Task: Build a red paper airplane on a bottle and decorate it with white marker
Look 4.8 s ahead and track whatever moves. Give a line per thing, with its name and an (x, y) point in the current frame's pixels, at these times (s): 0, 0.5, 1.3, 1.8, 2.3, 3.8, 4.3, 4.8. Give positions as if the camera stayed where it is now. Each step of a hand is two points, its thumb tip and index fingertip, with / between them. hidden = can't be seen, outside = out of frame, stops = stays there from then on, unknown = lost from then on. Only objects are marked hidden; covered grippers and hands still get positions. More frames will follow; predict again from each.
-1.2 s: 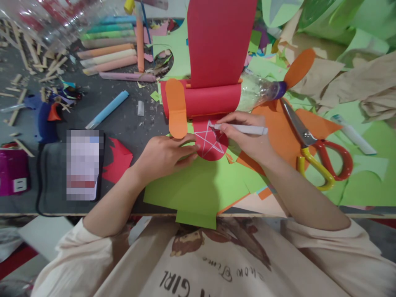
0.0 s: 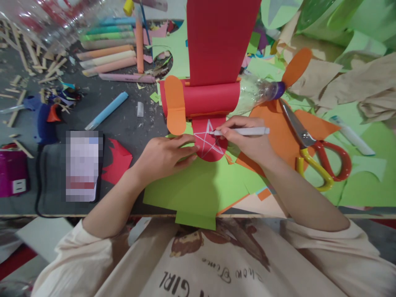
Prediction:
white marker: (241, 132) (242, 129) (240, 127) (243, 128) (242, 129) (245, 128) (241, 131) (223, 142)
right hand: (218, 129)/(218, 134) (218, 126)/(220, 133) (219, 124)/(219, 127) (220, 126)/(221, 132) (220, 127)/(221, 133) (222, 126)/(224, 133) (218, 129)/(220, 135) (205, 140)/(204, 142)

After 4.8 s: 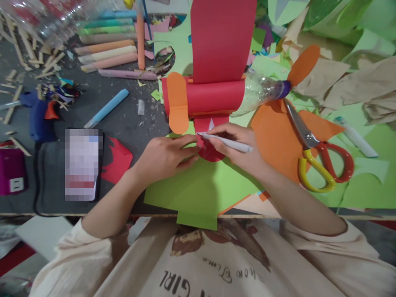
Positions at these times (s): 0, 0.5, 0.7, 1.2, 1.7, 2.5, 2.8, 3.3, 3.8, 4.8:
white marker: (226, 142) (225, 141) (241, 137) (241, 136) (242, 135) (240, 138) (239, 136) (237, 138) stops
right hand: (208, 140)/(206, 142) (208, 141)/(206, 142) (217, 133)/(219, 138) (220, 133)/(224, 140) (220, 132)/(223, 141) (217, 135)/(222, 143) (217, 134)/(221, 142) (215, 136)/(220, 143) stops

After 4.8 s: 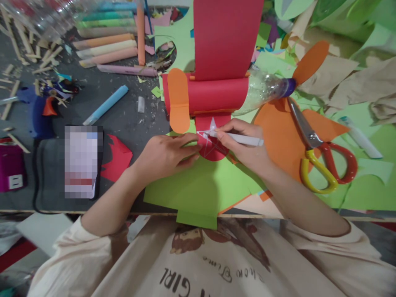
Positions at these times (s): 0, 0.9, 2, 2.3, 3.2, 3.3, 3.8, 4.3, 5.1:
white marker: (236, 138) (231, 139) (230, 139) (229, 139) (249, 131) (254, 127) (243, 139) (257, 137) (251, 153)
right hand: (215, 135)/(218, 142) (213, 137)/(214, 142) (210, 137)/(211, 140) (210, 137)/(210, 141) (225, 122)/(226, 128) (233, 123)/(228, 125) (222, 138)/(222, 140) (233, 134)/(233, 135) (225, 146)/(230, 153)

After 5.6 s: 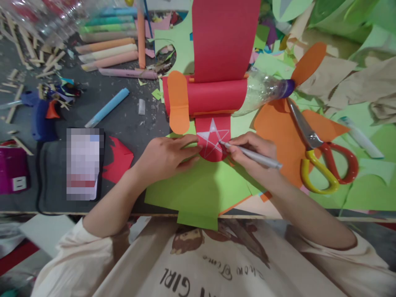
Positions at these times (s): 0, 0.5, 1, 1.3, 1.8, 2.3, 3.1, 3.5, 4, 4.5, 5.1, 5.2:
white marker: (251, 154) (251, 153) (250, 151) (249, 152) (249, 151) (248, 151) (247, 150) (258, 144) (243, 140) stops
right hand: (226, 148)/(230, 155) (227, 147)/(231, 152) (227, 146)/(230, 152) (225, 147)/(229, 152) (226, 145)/(229, 150) (226, 145)/(229, 151) (226, 145)/(228, 150) (231, 137)/(233, 144) (219, 137)/(226, 141) stops

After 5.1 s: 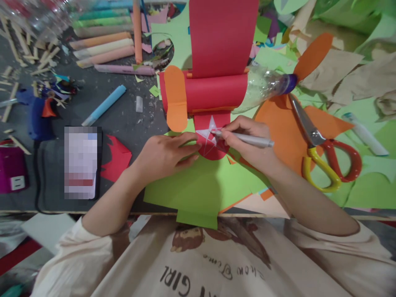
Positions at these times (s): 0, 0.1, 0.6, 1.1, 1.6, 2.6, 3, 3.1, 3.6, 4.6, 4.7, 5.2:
white marker: (244, 138) (244, 138) (246, 127) (239, 123) (243, 121) (246, 121) (253, 135) (250, 135) (252, 136) (251, 137) (245, 139) (249, 137)
right hand: (217, 135)/(226, 142) (217, 134)/(226, 142) (214, 124)/(231, 133) (207, 123)/(231, 130) (207, 122)/(233, 129) (214, 120)/(236, 128) (229, 127)/(230, 127) (224, 132)/(230, 135) (222, 131)/(230, 139) (221, 133)/(230, 141) (219, 135)/(226, 141) (221, 133)/(229, 140)

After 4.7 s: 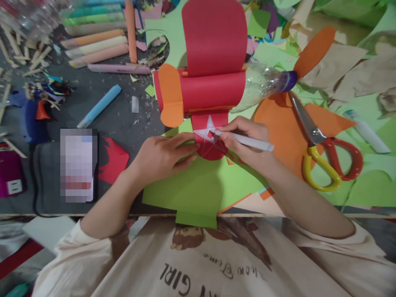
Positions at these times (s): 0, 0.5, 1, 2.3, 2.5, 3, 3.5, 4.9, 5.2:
white marker: (244, 139) (248, 137) (255, 122) (253, 126) (252, 125) (251, 143) (247, 147) (244, 147) (244, 145)
right hand: (217, 136)/(224, 141) (219, 133)/(228, 140) (234, 127)/(233, 124) (232, 123)/(237, 131) (233, 124)/(237, 131) (235, 137)/(234, 137) (226, 141)/(228, 147) (223, 143)/(224, 146) (224, 141)/(225, 145)

